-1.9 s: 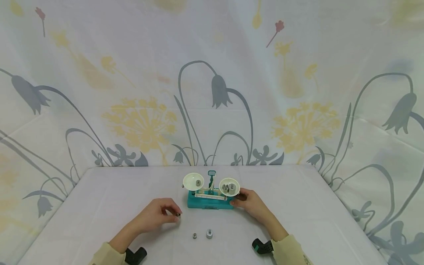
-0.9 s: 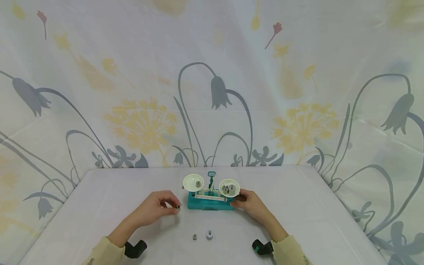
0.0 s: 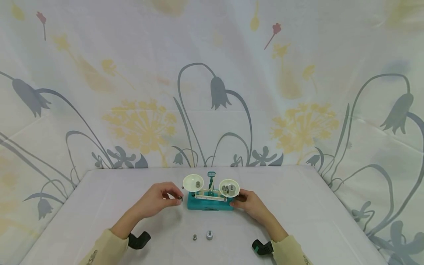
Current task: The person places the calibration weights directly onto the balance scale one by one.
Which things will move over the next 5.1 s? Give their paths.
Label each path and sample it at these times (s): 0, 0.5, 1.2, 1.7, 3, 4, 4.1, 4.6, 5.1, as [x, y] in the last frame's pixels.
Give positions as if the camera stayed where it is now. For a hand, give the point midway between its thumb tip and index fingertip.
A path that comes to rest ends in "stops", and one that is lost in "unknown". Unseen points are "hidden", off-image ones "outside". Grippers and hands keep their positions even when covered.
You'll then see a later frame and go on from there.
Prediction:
tiny metal calibration weight: [181, 199] [184, 192] [191, 183] [192, 180] [195, 179] stops
left hand: [184, 199] [188, 193] [195, 184] [195, 181] [198, 180] [196, 179] [195, 179] [193, 183] [191, 188]

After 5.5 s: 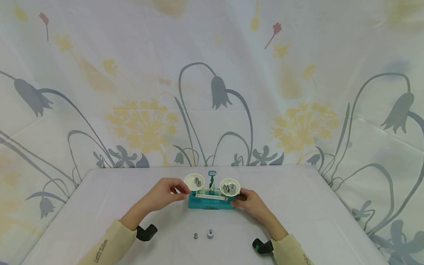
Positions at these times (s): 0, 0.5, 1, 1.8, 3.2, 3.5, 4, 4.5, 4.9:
left hand: [191, 194] [189, 200] [189, 207] [196, 224] [198, 232] stops

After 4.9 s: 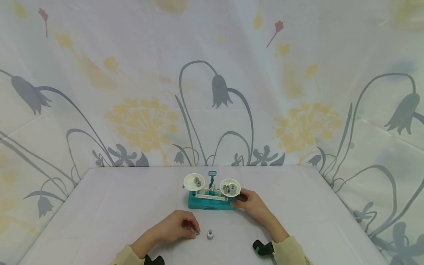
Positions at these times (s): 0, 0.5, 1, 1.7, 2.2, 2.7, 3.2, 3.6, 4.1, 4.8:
small metal calibration weight: [196, 233] [198, 232] [198, 232] [198, 231] [195, 224] [190, 216] [185, 207] [183, 198] [183, 193] [186, 186]
left hand: [200, 232] [202, 232] [202, 232] [201, 229] [198, 223] [193, 217] [189, 207] [186, 199] [187, 194] [190, 186]

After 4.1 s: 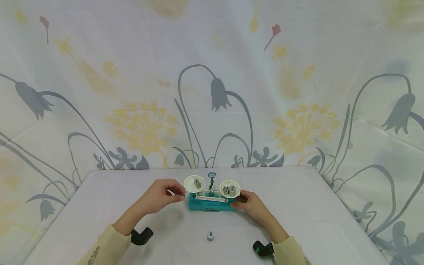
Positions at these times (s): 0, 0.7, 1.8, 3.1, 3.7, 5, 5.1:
small metal calibration weight: [183, 195] [187, 187] [192, 181] [197, 184] stops
left hand: [187, 195] [190, 188] [195, 182] [199, 186] [198, 186] [198, 199] [199, 200]

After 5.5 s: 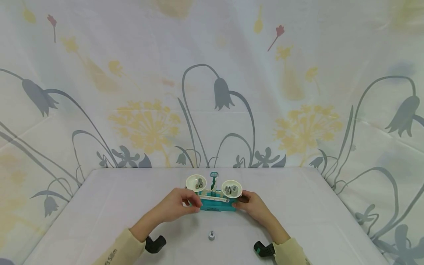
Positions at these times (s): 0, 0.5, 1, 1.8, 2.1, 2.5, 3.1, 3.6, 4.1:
left hand: [202, 207] [207, 216] [213, 225] [215, 235] stops

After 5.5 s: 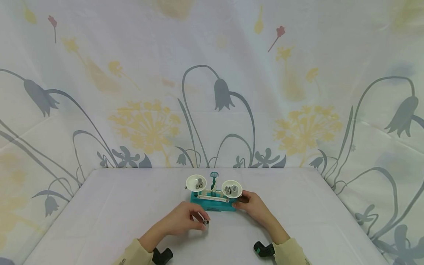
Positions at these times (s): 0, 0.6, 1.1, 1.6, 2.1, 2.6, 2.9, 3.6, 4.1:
larger silver calibration weight: [206, 222] [203, 216] [199, 210] [196, 205] [193, 199] [192, 195] [191, 193] [189, 188] [190, 184]
left hand: [209, 222] [206, 216] [204, 212] [200, 206] [197, 201] [196, 197] [195, 194] [194, 189] [194, 186]

